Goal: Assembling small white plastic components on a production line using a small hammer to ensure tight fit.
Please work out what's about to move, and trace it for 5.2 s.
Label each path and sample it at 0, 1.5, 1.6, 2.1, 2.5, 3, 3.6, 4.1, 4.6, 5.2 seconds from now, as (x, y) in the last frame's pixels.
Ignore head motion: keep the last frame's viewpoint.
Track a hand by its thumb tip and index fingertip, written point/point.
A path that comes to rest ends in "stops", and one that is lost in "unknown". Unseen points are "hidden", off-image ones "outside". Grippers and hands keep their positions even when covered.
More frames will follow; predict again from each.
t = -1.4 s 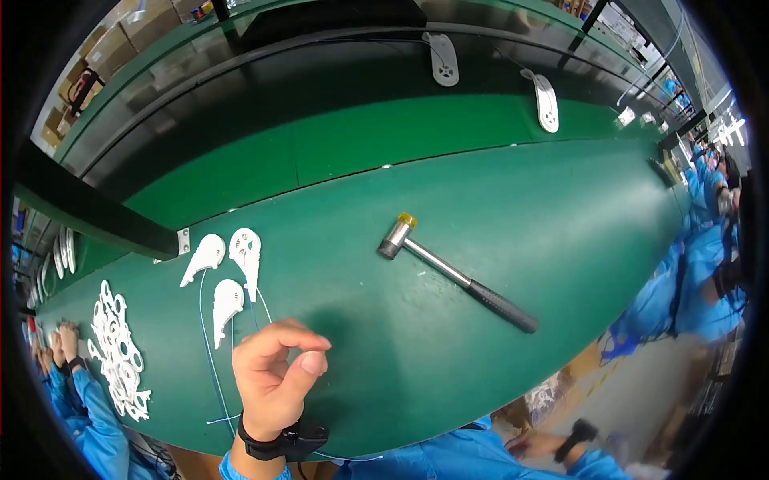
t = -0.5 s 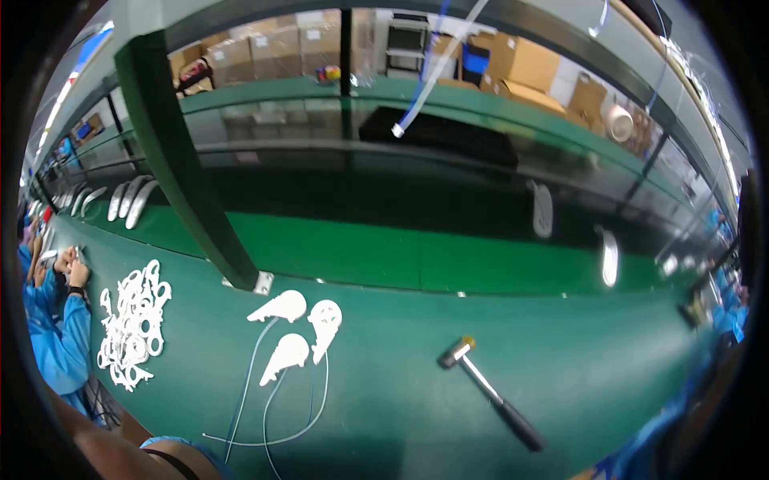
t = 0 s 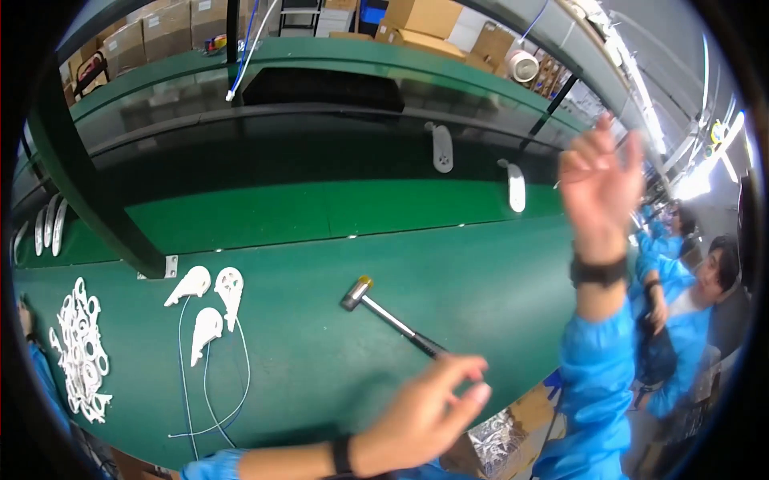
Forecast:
left hand: (490, 394)/(485, 364) (407, 409)/(408, 391) (348, 383)/(351, 366) (331, 373)/(333, 364) (337, 365)/(336, 357) (342, 366)/(340, 360) (342, 367)/(342, 360) (341, 365)/(339, 359) (346, 363)/(343, 355) outside
right hand: (633, 131)/(605, 115) (419, 229)/(418, 229) (422, 215)/(422, 215) (434, 212)/(435, 213) (405, 238)/(404, 238) (383, 312)/(371, 289) (383, 310)/(371, 287) (382, 311)/(370, 288) (384, 305)/(371, 283) (385, 304)/(371, 282)

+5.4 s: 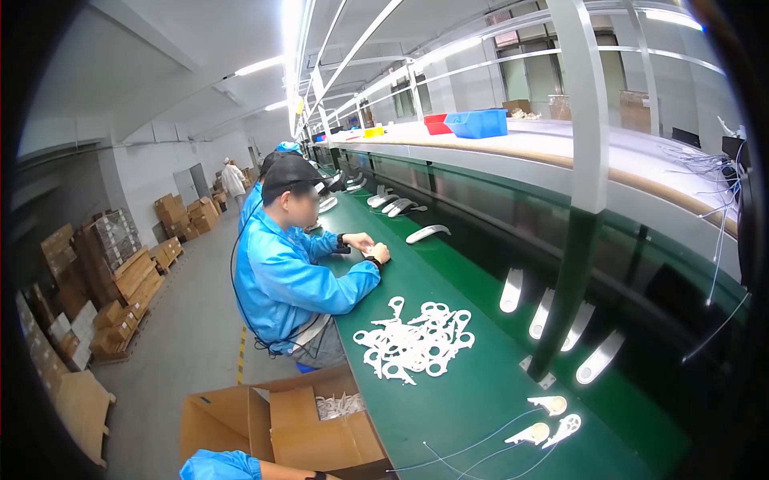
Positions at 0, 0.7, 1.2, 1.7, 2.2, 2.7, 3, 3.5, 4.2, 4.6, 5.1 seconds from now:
curved white plastic cover: (600, 358) (600, 358) (600, 358) (600, 358) (600, 358) (600, 358) (600, 358) (600, 358) (703, 396) (689, 387) (685, 371)
curved white plastic cover: (577, 326) (577, 326) (577, 326) (577, 326) (577, 326) (577, 326) (577, 326) (577, 326) (577, 326) (687, 391) (681, 377)
curved white plastic cover: (542, 314) (542, 314) (542, 314) (542, 314) (542, 314) (542, 314) (542, 314) (542, 314) (542, 314) (542, 314) (669, 385)
left hand: outside (308, 476)/(306, 475) (273, 395)/(274, 393) (358, 300)/(362, 299) (475, 477)/(480, 475) outside outside outside outside outside outside

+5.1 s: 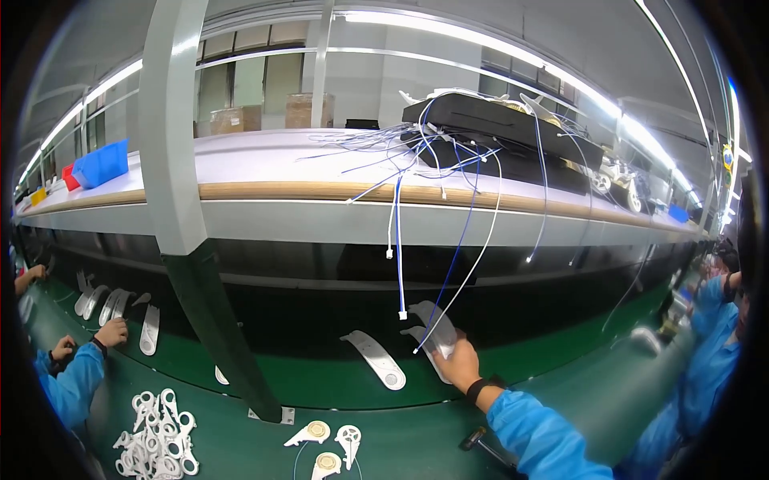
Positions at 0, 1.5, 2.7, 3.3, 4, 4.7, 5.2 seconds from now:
curved white plastic cover: (440, 328) (591, 388) (602, 381) (606, 390) stops
curved white plastic cover: (439, 332) (585, 391) (599, 383) (604, 391) stops
curved white plastic cover: (430, 349) (581, 393) (597, 385) (602, 393) stops
curved white plastic cover: (376, 359) (376, 359) (376, 359) (421, 356) (426, 441) (263, 437) (298, 439)
white teardrop part with wire: (348, 442) (348, 442) (348, 442) (348, 442) (348, 442) (351, 440) (406, 450)
left hand: outside outside outside outside (386, 477)/(418, 478) (288, 459)/(271, 443) (316, 462)/(291, 439)
right hand: (438, 353)/(456, 331) (584, 416)/(607, 396) (596, 402)/(616, 387) (429, 385)/(446, 360) (456, 435)/(441, 424) (353, 429)/(362, 414) (412, 454)/(416, 439)

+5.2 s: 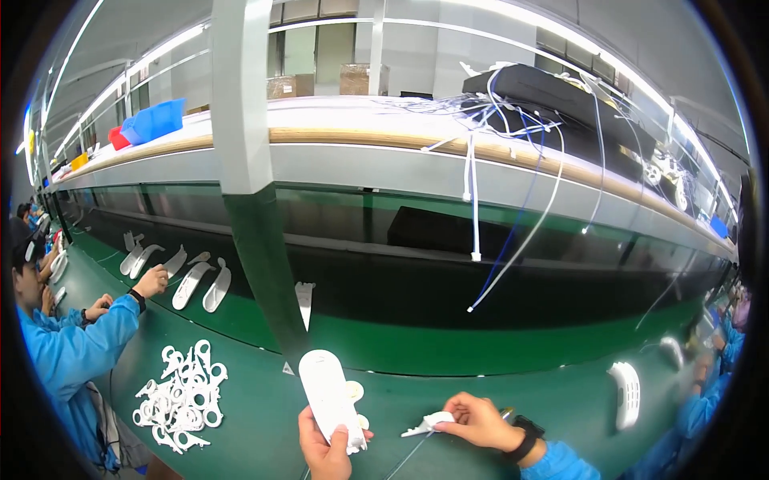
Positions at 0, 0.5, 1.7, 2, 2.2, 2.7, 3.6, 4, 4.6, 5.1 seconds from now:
curved white plastic cover: (330, 400) (460, 439) (467, 454) (468, 456) (468, 457) (471, 459) (467, 465) (468, 464) (468, 454) (433, 431)
white teardrop part with wire: (433, 422) (493, 450) (483, 451) (481, 455) (482, 456) (483, 457) (484, 461) (486, 459) (484, 453) (444, 425)
left hand: (342, 426)/(320, 400) (424, 459)/(425, 438) (441, 479)/(438, 461) outside/(441, 462) outside/(441, 464) outside/(444, 466) outside/(438, 474) outside/(441, 467) outside/(454, 455) (417, 458)/(432, 441)
right hand: (437, 427)/(443, 413) (498, 457)/(500, 439) (476, 458)/(484, 430) (472, 463)/(474, 440) (473, 464)/(473, 441) (469, 469)/(467, 449) (463, 473)/(464, 454) (465, 470)/(465, 453) (468, 460)/(471, 439) (498, 451)/(507, 429)

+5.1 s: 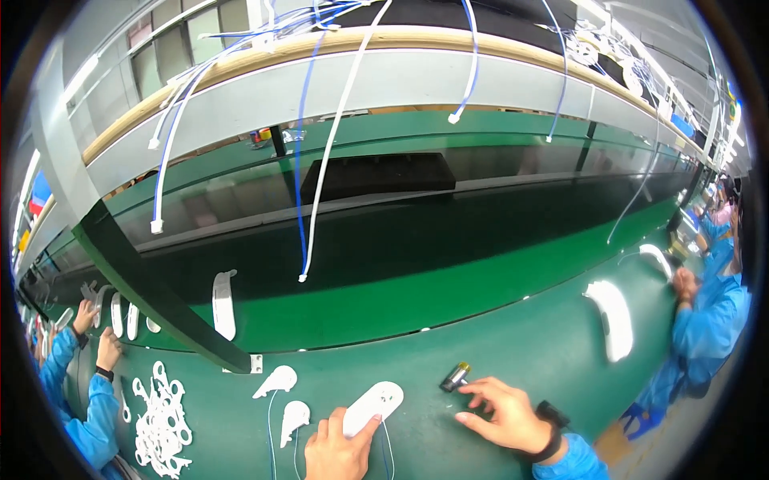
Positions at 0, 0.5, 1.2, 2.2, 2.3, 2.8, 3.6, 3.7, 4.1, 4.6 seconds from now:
small hammer with yellow tip: (471, 389) (495, 400) (460, 407) (465, 400) (470, 389) (473, 379) stops
curved white plastic cover: (367, 412) (366, 407) (373, 405) (375, 404) (377, 404) (402, 420) (480, 271) (506, 253) stops
white teardrop part with wire: (384, 400) (382, 395) (386, 396) (386, 393) (387, 393) (422, 408) (502, 292) (524, 269) stops
left hand: (368, 439)/(378, 418) (366, 435)/(374, 416) (367, 434)/(376, 414) (366, 435)/(376, 413) (366, 434)/(376, 413) (385, 449)/(390, 420) (362, 436)/(334, 406) (362, 435)/(342, 411) (338, 432)/(325, 416) (319, 429)/(290, 415)
right hand: (459, 418)/(465, 391) (512, 416)/(511, 416) (478, 426)/(476, 432) (483, 413)/(479, 408) (490, 398)/(488, 394) (416, 422)/(410, 385) (514, 311)/(531, 286) (505, 323)/(514, 301) (489, 337)/(491, 329) (491, 335)/(493, 326)

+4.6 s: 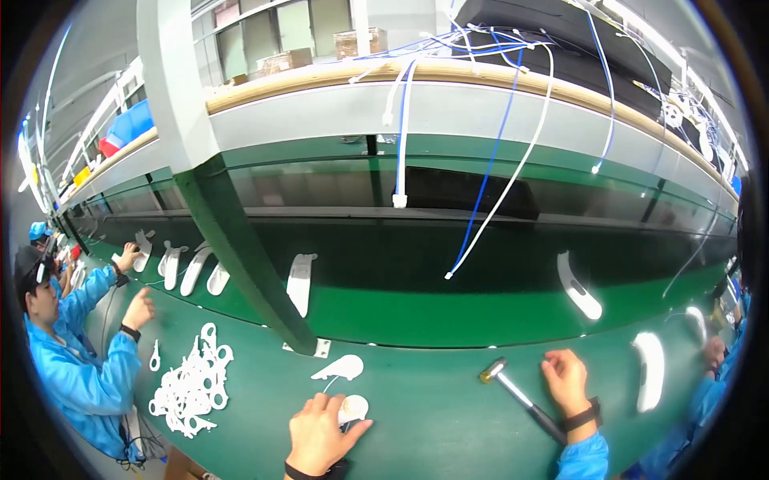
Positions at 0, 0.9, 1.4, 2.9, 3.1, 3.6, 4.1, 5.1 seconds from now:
curved white plastic cover: (299, 283) (299, 283) (299, 283) (299, 283) (299, 277) (296, 275) (379, 283) (302, 391)
white teardrop part with wire: (352, 409) (367, 406) (368, 406) (372, 409) stops
left hand: (368, 423)/(344, 404) (375, 415)/(359, 395) (374, 417)/(360, 397) (360, 335)/(350, 314) (323, 305)/(302, 277) (299, 300)/(292, 287) (350, 295)/(341, 259) (266, 373)/(293, 362)
right hand: (546, 365)/(550, 357) (555, 362)/(556, 357) (550, 360)/(554, 352) (540, 369)/(544, 363) (538, 369)/(541, 363) (534, 369)/(538, 363) (533, 368)/(536, 361) (392, 420)/(376, 400)

